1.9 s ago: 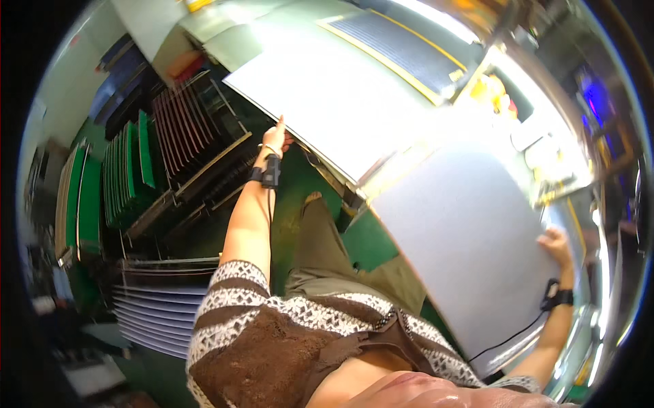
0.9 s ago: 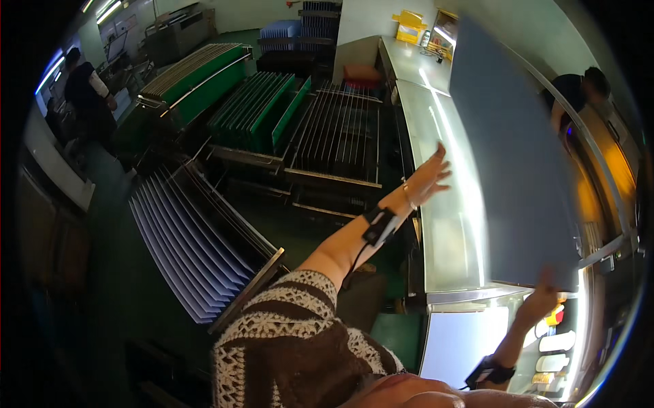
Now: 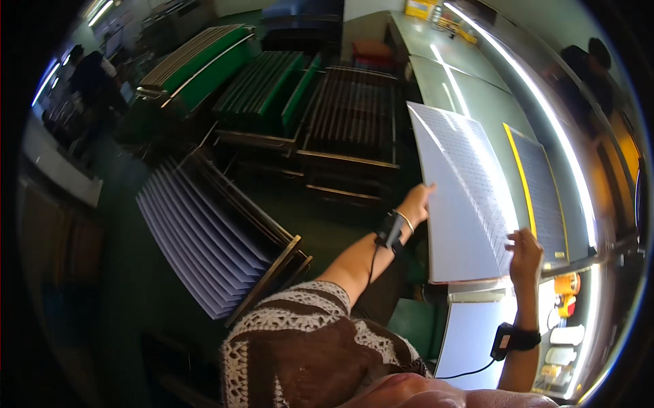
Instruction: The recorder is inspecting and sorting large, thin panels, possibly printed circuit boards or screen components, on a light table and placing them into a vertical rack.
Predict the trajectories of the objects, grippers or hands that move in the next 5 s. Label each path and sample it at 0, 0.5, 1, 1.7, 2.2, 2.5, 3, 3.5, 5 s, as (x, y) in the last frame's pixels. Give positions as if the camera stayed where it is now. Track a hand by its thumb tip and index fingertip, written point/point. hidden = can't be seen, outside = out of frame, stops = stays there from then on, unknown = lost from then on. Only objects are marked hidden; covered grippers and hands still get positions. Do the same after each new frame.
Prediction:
pale blue copper-edged panel: (462, 199) (450, 189) (361, 175) (170, 205) (210, 211) (204, 207) (216, 210) (218, 209) (222, 208)
clear circuit-patterned film: (472, 178) (536, 179) (525, 286) (495, 362) (506, 359) (508, 360) (507, 357) (504, 353) (509, 349)
left hand: (436, 183)/(444, 187) (407, 142)/(410, 146) (305, 107)/(309, 105) (106, 156)/(108, 156) (162, 165)/(160, 164) (162, 162)/(157, 166) (173, 164)/(169, 166) (177, 164)/(177, 166) (183, 156)/(180, 164)
right hand: (521, 234)/(515, 239) (610, 221)/(606, 220) unknown

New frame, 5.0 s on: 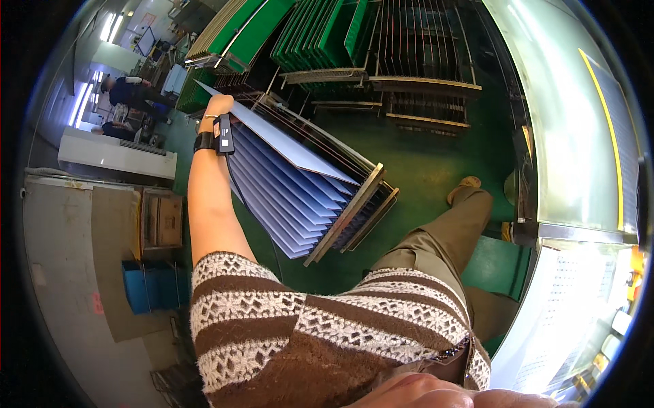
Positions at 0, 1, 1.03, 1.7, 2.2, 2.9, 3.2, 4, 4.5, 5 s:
pale blue copper-edged panel: (281, 141) (309, 151) (309, 151) hidden hidden hidden hidden hidden hidden hidden
clear circuit-patterned film: (572, 316) (559, 322) (556, 319) (487, 329) (497, 331) (501, 339) (500, 333) (512, 326) (507, 329) (505, 335)
left hand: (233, 102)/(231, 109) (283, 106)/(255, 108) (293, 97)/(267, 96) (551, 222)/(552, 193) (573, 185)/(570, 184) (595, 199)/(592, 197) (584, 192)/(581, 188) (580, 204)/(591, 204) (579, 222)/(584, 215) (573, 227)/(587, 209)
right hand: (542, 348)/(538, 348) (530, 381)/(527, 379) (528, 392)/(525, 389) outside outside outside outside outside outside outside

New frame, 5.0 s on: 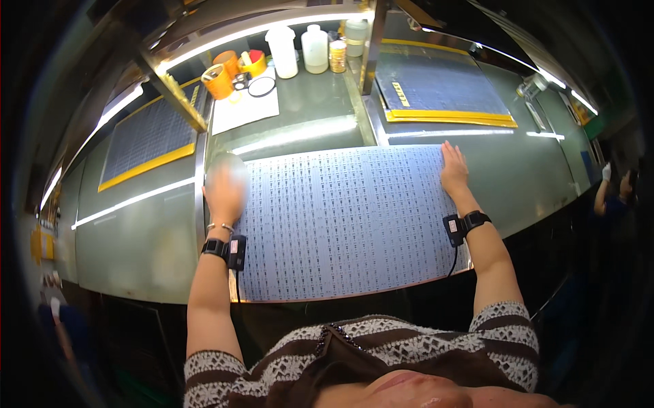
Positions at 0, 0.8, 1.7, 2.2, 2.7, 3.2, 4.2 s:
pale blue copper-edged panel: (347, 219) (340, 210) outside hidden hidden hidden hidden
left hand: (240, 183)/(226, 167) (234, 282)/(240, 282) unknown
right hand: (447, 161)/(444, 146) (475, 234)/(462, 236) (442, 32)/(429, 14) (122, 57)/(121, 60) (137, 206)/(140, 206) (191, 177)/(192, 176) (197, 335)/(185, 315)

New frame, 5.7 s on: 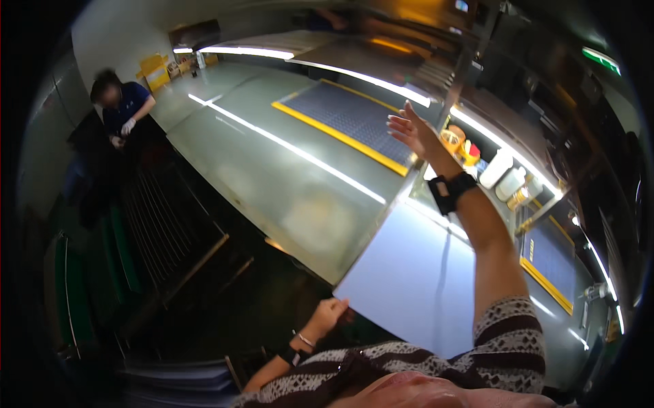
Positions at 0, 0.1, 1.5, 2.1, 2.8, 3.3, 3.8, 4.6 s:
pale blue copper-edged panel: (424, 286) (416, 277) (406, 277) stops
pale blue copper-edged panel: hidden hidden (283, 198) (273, 196) (272, 202) (273, 201) (281, 201) (223, 209)
clear circuit-patterned film: hidden hidden (283, 198) (272, 196) (271, 202) (272, 193) (302, 152) (361, 265)
pale blue copper-edged panel: hidden hidden (304, 266) hidden hidden hidden (279, 234) (279, 234)
left hand: (346, 301)/(349, 311) (344, 305)/(347, 312) (237, 217)/(245, 211) (251, 226)/(246, 222) (251, 230)/(245, 224) (222, 234)/(237, 221) (282, 211)/(271, 195) (251, 201)/(265, 207)
right hand: (411, 110)/(401, 113) (397, 93)/(388, 98) (372, 199)/(369, 194) (296, 289)/(295, 264) (294, 293)/(291, 269) (301, 253)/(305, 252) (307, 127)/(301, 126) (440, 312)/(442, 301)

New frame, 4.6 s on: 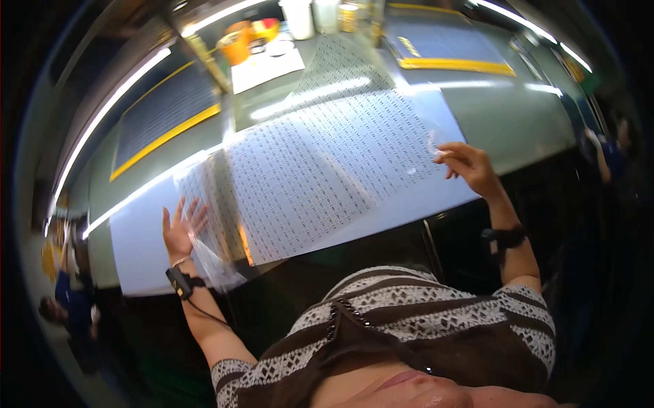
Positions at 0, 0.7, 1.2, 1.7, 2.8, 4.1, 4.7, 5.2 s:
pale blue copper-edged panel: (347, 173) (347, 173) (347, 173) (347, 173) (347, 173) (347, 173) (270, 211) (307, 91)
clear circuit-patterned film: (307, 173) (341, 173) (345, 166) (351, 166) (343, 160) (338, 161) (328, 163) (317, 83)
left hand: (167, 209)/(187, 197) (188, 141)/(190, 146) (186, 141)/(193, 142) (181, 138)/(188, 138) (220, 138)/(213, 149) (239, 146)/(215, 142) (251, 248)/(257, 255) (183, 273)/(195, 267)
right hand: (448, 164)/(441, 149) (469, 183)/(473, 185) (474, 173)/(478, 176) (478, 175)/(481, 179) unknown

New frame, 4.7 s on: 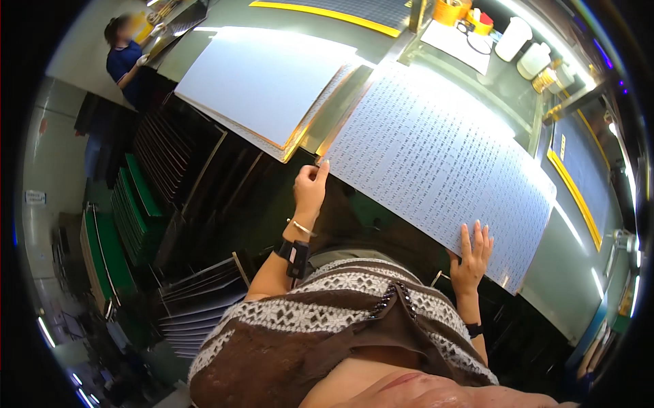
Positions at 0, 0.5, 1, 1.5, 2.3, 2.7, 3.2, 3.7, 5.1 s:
pale blue copper-edged panel: (439, 173) (499, 125) (476, 173) (451, 185) stops
pale blue copper-edged panel: (266, 82) (266, 82) (274, 77) (264, 89) (236, 74) (263, 96) (262, 105) (279, 93) (245, 110)
clear circuit-patterned film: (439, 173) (500, 125) hidden hidden hidden hidden hidden hidden hidden
clear circuit-patterned film: hidden hidden hidden hidden (235, 75) (265, 95) (249, 82) outside (478, 220)
left hand: (327, 164)/(322, 173) (259, 121)/(274, 127) (295, 128)/(292, 141) (259, 156)/(266, 165) (191, 127)/(230, 94) (228, 142)/(256, 118) (255, 130)/(264, 128) (256, 132)/(259, 136) (382, 53)/(383, 53)
right hand: (453, 252)/(467, 228) (605, 217)/(604, 205) (540, 163)/(543, 165) (382, 110)/(384, 122) (317, 122)/(278, 119) (325, 181)/(312, 166) (310, 65)/(307, 68) unknown

